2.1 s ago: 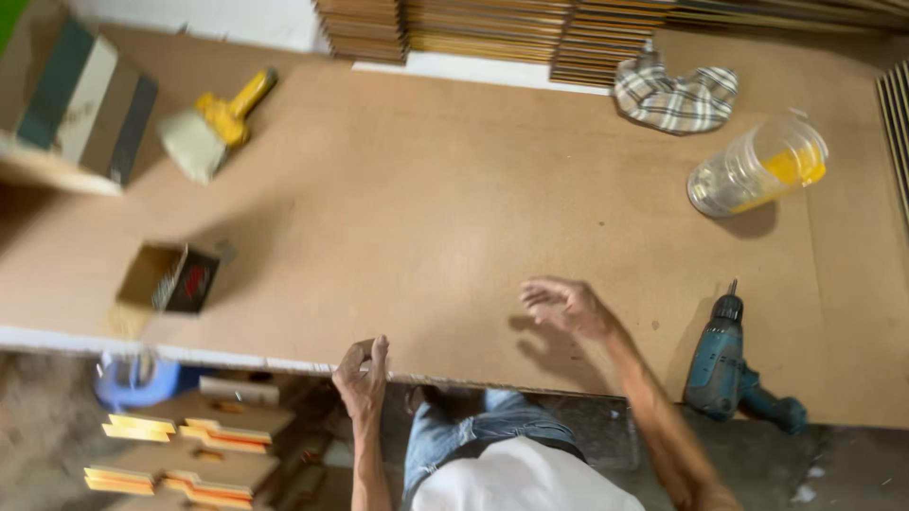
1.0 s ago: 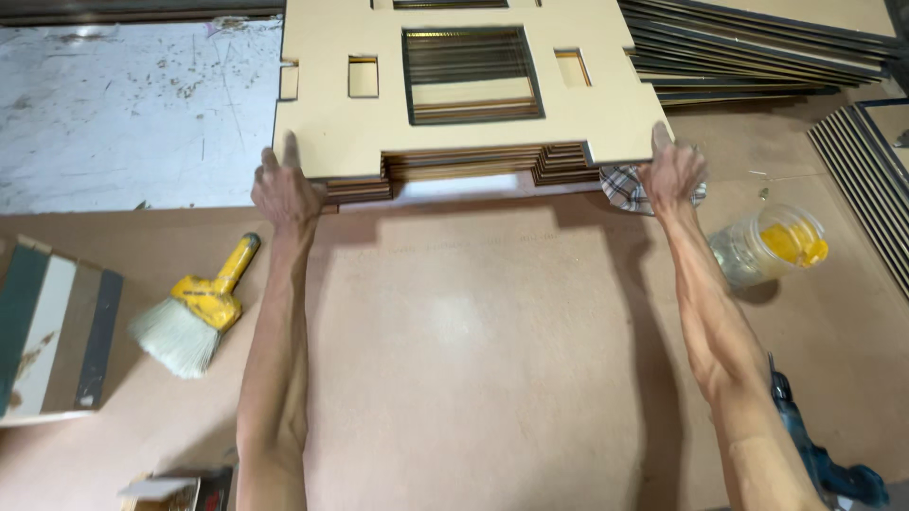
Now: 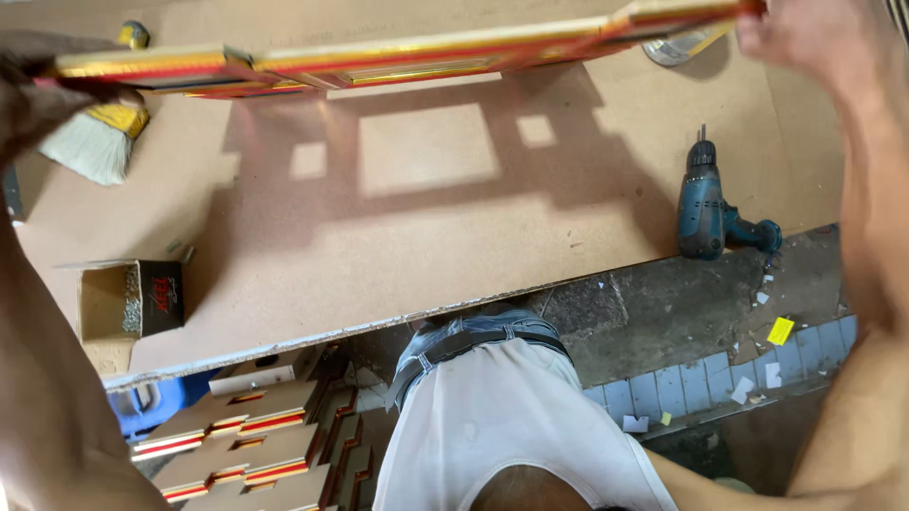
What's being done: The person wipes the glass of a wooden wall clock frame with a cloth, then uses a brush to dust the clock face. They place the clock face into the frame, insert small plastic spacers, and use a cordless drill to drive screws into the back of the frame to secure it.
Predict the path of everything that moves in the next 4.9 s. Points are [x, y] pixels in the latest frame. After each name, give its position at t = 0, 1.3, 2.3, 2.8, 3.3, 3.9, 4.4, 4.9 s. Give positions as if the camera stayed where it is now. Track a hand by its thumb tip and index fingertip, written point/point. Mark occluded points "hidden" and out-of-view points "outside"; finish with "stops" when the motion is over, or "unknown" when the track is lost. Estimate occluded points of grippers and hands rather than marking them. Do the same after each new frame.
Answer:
red and gold clock frame with beige backing: [412, 60] [432, 193] stops
plaid cloth: hidden outside [388, 181] [374, 217] [382, 208] [434, 245] [439, 168] [381, 221]
left hand: [145, 127]/[144, 58] [367, 306]/[365, 300] [372, 246]/[358, 227] [356, 240]/[351, 228] [355, 237]/[351, 226] [375, 247]/[365, 232] stops

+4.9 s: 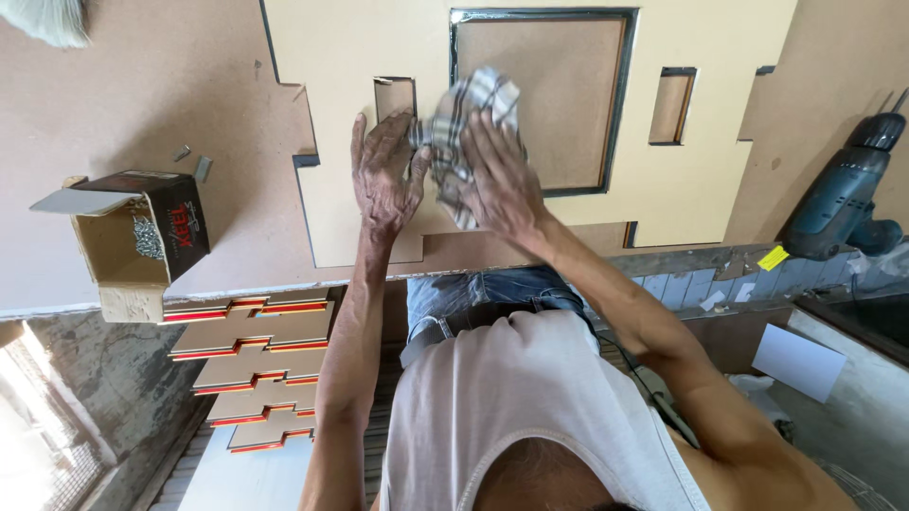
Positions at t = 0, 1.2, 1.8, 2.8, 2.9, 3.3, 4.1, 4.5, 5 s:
plaid cloth: [469, 142] [590, 78] [615, 87] [614, 82] [612, 80] [535, 95] [501, 75] [485, 99] [501, 65]
left hand: [427, 147]/[416, 127] [441, 142]/[425, 119] [473, 169]/[445, 115] [565, 151]/[520, 67] [580, 164]/[540, 78] [454, 153]/[424, 98] [445, 142]/[413, 85] [446, 145]/[415, 84] [441, 148]/[415, 92]
right hand: [469, 176]/[483, 121] [562, 96]/[593, 47] [568, 114]/[591, 69] [576, 109]/[614, 65] [578, 106]/[615, 61] [515, 117]/[533, 66] [477, 96]/[510, 32] [459, 125]/[492, 69] [469, 95]/[506, 22]

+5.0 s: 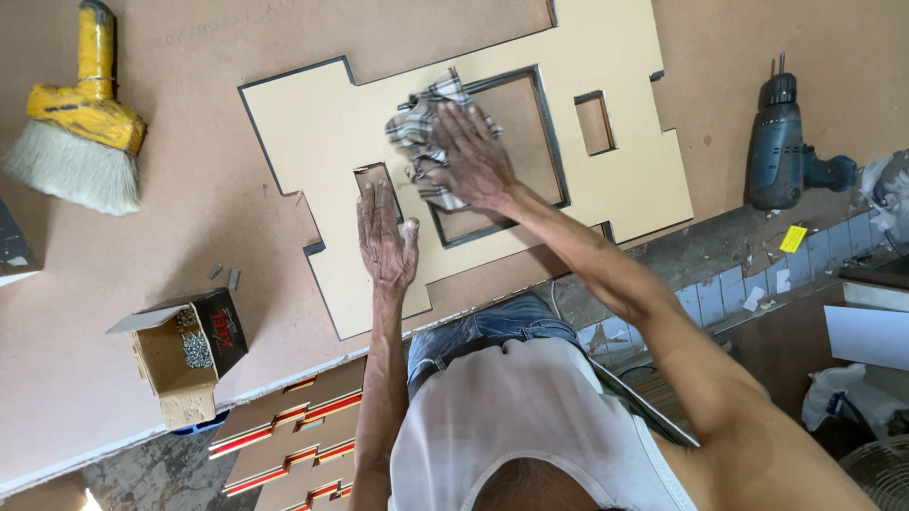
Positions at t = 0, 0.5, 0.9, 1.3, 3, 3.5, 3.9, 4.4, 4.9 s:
plaid cloth: [438, 139] [520, 191] [526, 157] [435, 162] outside stops
square black clock face in a wooden box: hidden hidden hidden hidden hidden hidden hidden outside [237, 320]
left hand: [416, 217]/[385, 183] [423, 217]/[389, 182] [423, 219]/[388, 181] [412, 221]/[361, 183] outside unknown
right hand: [429, 173]/[442, 114] [492, 227]/[511, 177] [495, 198]/[518, 135] [440, 202]/[426, 154] [450, 103]/[441, 54] [225, 123]/[191, 89] [124, 154]/[65, 109] outside [274, 176]/[286, 179]

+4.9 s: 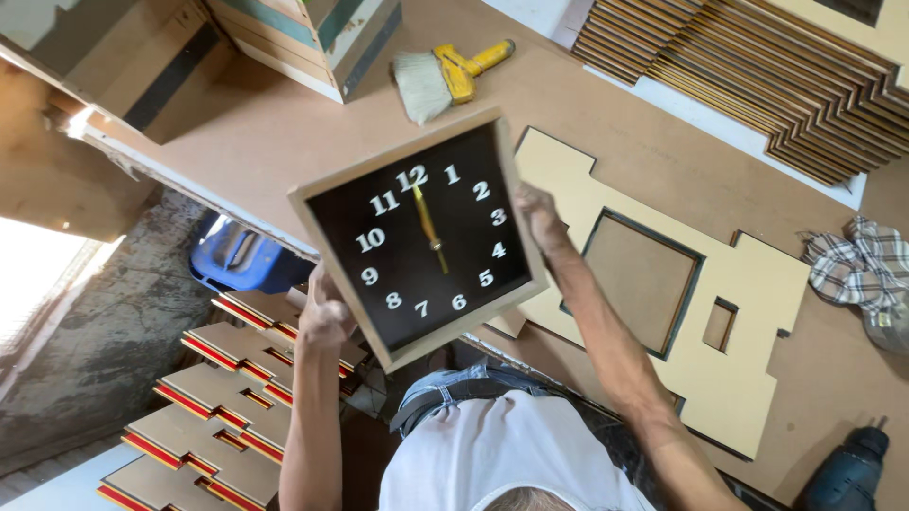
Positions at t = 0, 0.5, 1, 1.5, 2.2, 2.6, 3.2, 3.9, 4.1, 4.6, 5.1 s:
square black clock face in a wooden box: [423, 238] [368, 307] [291, 318] [303, 380] [227, 487] [225, 445] [338, 404] [303, 392] [294, 373] [316, 417] [364, 393]
wide yellow-handled brush: [449, 77] [449, 77] [475, 95] [455, 183] [398, 433] [474, 329] [392, 325] [423, 450] [412, 353] [528, 392] [598, 226]
left hand: [334, 297]/[357, 251] [333, 389]/[339, 374] [286, 401]/[279, 369] [328, 459]/[295, 439] [305, 510]/[303, 481] [267, 497]/[233, 490] [318, 487]/[290, 450] [316, 474]/[274, 439] [312, 463]/[267, 434] outside/[290, 482] [344, 493]/[349, 455]
right hand: [519, 195]/[518, 203] [475, 117]/[481, 83] [503, 120]/[505, 98] unknown

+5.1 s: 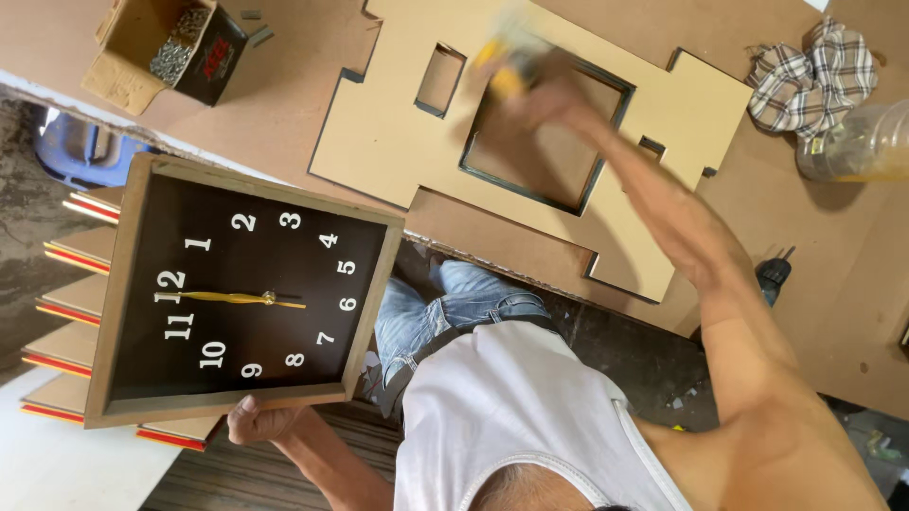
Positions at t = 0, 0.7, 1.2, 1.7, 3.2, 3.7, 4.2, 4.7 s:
square black clock face in a wooden box: [249, 295] [227, 93] [159, 42] [246, 88] [688, 179] [686, 178] [606, 134] [561, 143]
wide yellow-handled brush: [508, 60] [542, 185] [466, 23] hidden outside stops
left hand: [243, 396]/[241, 361] [164, 199]/[169, 188] [112, 168]/[121, 123] [175, 188]/[192, 137] [431, 245]/[444, 147] [437, 241]/[441, 143] [446, 224]/[439, 133] [456, 221]/[450, 130]
right hand: [518, 105]/[506, 83] [532, 215]/[536, 180] [486, 50]/[489, 9] outside [680, 249]/[709, 229] [669, 244]/[702, 227] [576, 189]/[593, 174] [472, 159]/[491, 152]

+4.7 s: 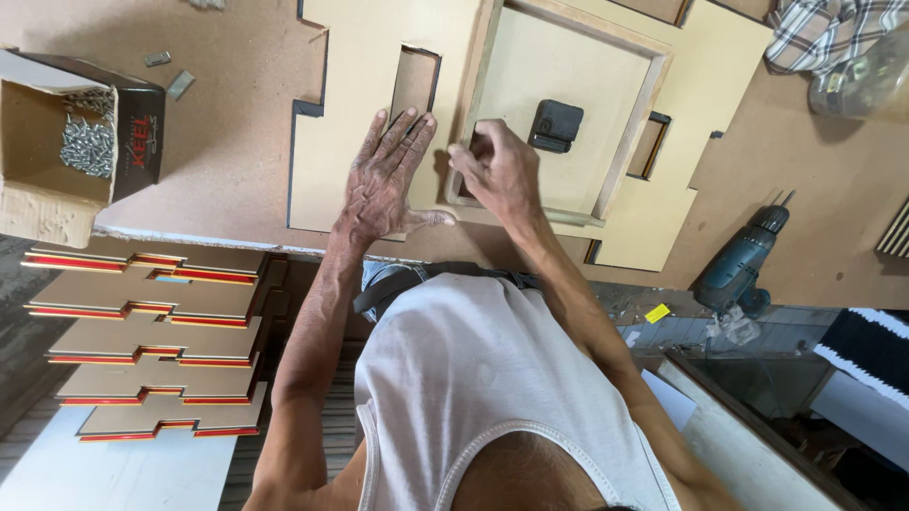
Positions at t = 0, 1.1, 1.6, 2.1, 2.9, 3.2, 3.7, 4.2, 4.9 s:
red and gold clock frame with beige backing: [547, 125] [547, 125] [547, 125] [547, 125] [547, 125] [547, 125] [547, 125] [547, 123] outside
square black clock face in a wooden box: [558, 116] [529, 119] [532, 117] [531, 116] [533, 115] [532, 122] [529, 120] [523, 119] [800, 48]
left hand: [456, 227]/[430, 121] [433, 147]/[439, 77] [436, 143]/[436, 74] [435, 146]/[435, 75] [436, 145]/[438, 73] [444, 143]/[439, 78] [439, 146]/[435, 80] [457, 88]/[428, 72] [199, 151]/[149, 115]
right hand: [459, 146]/[479, 134] [588, 174]/[610, 136] [594, 176]/[613, 134] [594, 179]/[612, 135] [594, 179]/[614, 134] [593, 179]/[612, 138] [591, 184]/[609, 142] [600, 142]/[600, 146] outside

